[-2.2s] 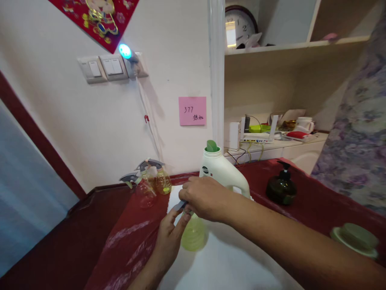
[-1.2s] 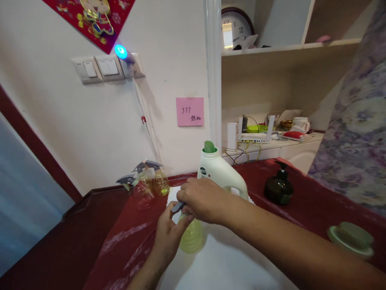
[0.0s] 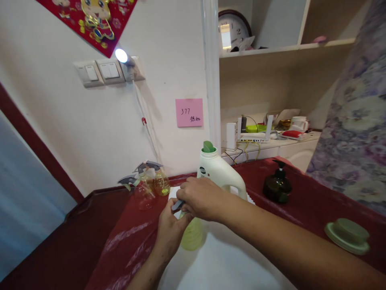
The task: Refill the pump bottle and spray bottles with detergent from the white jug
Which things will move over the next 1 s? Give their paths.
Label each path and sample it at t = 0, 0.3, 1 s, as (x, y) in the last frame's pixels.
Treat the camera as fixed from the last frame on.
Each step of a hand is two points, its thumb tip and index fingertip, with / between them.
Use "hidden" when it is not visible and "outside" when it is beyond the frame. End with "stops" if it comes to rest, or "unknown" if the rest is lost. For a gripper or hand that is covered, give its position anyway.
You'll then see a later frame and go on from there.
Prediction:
left hand: (196, 208)/(185, 208) (190, 210)/(193, 210) (190, 213)/(189, 204)

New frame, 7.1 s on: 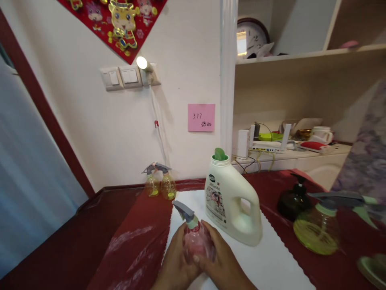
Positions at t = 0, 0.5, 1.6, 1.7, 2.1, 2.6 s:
grey trigger spray head with dip tube: (185, 213) (187, 212) (143, 193) (140, 191) (140, 219) hidden
left hand: (209, 263)/(198, 226) (198, 224)/(194, 211) unknown

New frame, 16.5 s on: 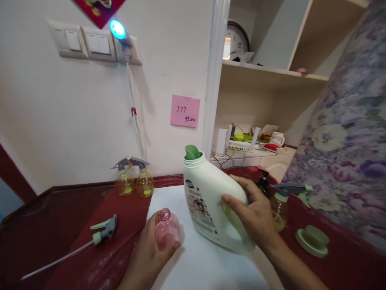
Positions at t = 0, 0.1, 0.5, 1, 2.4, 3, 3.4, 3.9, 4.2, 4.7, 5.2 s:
pink spray bottle: hidden (168, 230) (168, 230) (168, 231) (165, 235) (165, 234) (166, 236) (171, 241) (169, 242) (168, 243) (168, 240)
grey trigger spray head with dip tube: (106, 229) (106, 229) (106, 229) (106, 229) (145, 159) (159, 198) (163, 201) (167, 206) (166, 214) (164, 216) (163, 213)
white detergent jug: (214, 201) (209, 196) (204, 193) (208, 198) stops
right hand: (224, 194)/(229, 179) (219, 192)/(225, 178) (216, 191)/(222, 179) (173, 244)/(177, 205) (165, 256)/(171, 213) (165, 257)/(172, 213) (166, 257)/(172, 213) (180, 217)/(167, 199) (170, 209)/(166, 210) (169, 211)/(166, 216) (167, 209)/(167, 215)

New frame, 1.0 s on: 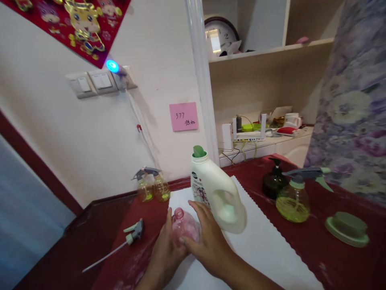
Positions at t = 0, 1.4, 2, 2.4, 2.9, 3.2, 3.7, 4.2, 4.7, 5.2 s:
pink spray bottle: (184, 229) (183, 232) (183, 232) (184, 234) (186, 237) (185, 238) (185, 239) (184, 236) (181, 235) (180, 242)
grey trigger spray head with dip tube: (135, 231) (147, 170) (171, 201) (175, 202) (178, 206) (179, 214) stops
left hand: (190, 241)/(171, 210) (152, 179)/(152, 175) (175, 208)/(174, 205) (180, 211)/(177, 206) (182, 212)/(181, 204) (185, 220)/(183, 207) (187, 225)/(185, 210) (187, 224)/(186, 213) (188, 223)/(180, 211) (184, 220)/(183, 211)
right hand: (188, 240)/(188, 204) (185, 251)/(186, 212) (185, 252)/(187, 213) (186, 252)/(187, 212) (190, 215)/(174, 200) (182, 209)/(178, 210) (180, 211)/(179, 216) stops

